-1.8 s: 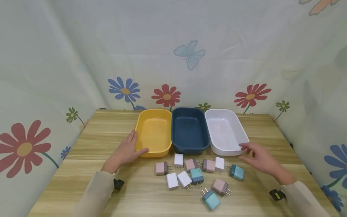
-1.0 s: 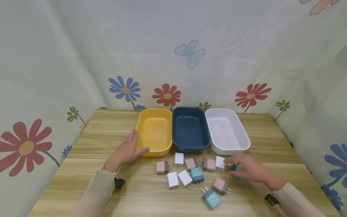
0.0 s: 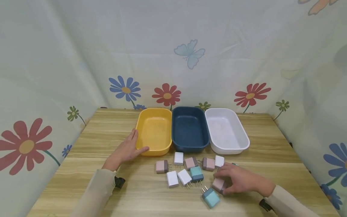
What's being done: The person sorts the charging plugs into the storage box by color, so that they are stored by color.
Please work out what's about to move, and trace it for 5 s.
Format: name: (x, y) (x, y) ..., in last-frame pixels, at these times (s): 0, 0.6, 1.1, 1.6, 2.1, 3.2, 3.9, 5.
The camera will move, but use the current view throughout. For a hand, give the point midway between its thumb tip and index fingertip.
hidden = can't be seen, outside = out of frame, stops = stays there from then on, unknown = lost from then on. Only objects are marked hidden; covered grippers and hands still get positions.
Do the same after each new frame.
pink charging plug: (219, 184) (219, 185) (219, 184) (217, 177) (211, 164) (184, 146) (171, 142) (162, 135)
right hand: (213, 182) (213, 183) (214, 183) (212, 176) (205, 163) (180, 146) (167, 142) (158, 134)

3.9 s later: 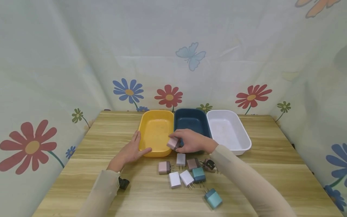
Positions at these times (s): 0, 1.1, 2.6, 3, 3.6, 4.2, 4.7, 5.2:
pink charging plug: (173, 143) (164, 135) (162, 139) stops
right hand: (169, 142) (160, 135) (182, 137) (191, 150) (203, 162) stops

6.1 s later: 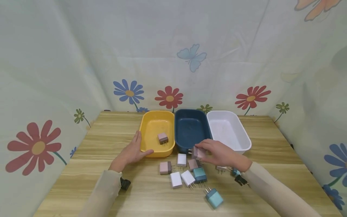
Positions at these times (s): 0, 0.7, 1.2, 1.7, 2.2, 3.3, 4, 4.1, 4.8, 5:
pink charging plug: (199, 153) (185, 146) (177, 144) (173, 142) (170, 141) (165, 143) (164, 147) stops
right hand: (194, 152) (181, 145) (173, 144) (169, 142) (166, 141) (162, 142) (167, 143) (170, 143) (181, 155) (183, 160)

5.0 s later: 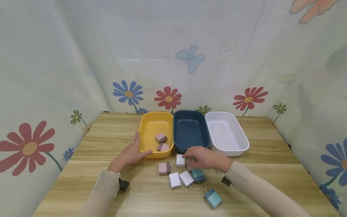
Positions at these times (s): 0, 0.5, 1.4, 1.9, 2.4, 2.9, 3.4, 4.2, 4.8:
pink charging plug: (191, 165) (192, 165) (191, 165) (192, 164) (193, 164) (192, 164) (191, 163) (186, 153) (177, 147)
right hand: (182, 160) (185, 163) (186, 162) (189, 161) (190, 162) (190, 162) (189, 161) (183, 152) (174, 147)

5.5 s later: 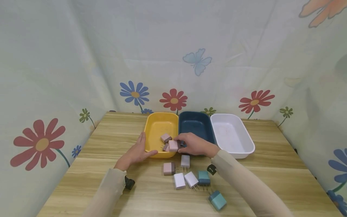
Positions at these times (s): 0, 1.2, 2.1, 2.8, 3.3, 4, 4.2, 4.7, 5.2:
pink charging plug: (174, 145) (165, 140) (152, 144) stops
right hand: (172, 145) (162, 139) (160, 134) (172, 138) (177, 145) (173, 162) (171, 165) (168, 166) (165, 168)

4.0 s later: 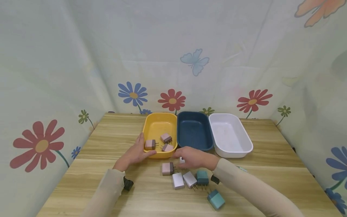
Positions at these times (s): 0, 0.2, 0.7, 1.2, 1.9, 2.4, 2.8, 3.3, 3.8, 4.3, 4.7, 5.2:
pink charging plug: (168, 169) (168, 169) (168, 169) (167, 169) (168, 169) (167, 169) (167, 168) (170, 157) (171, 148) (167, 145) (165, 144) (161, 145)
right hand: (171, 162) (169, 165) (166, 166) (163, 168) (165, 170) (164, 168) (164, 167) (166, 157) (168, 148) (164, 146) (161, 144) (158, 145)

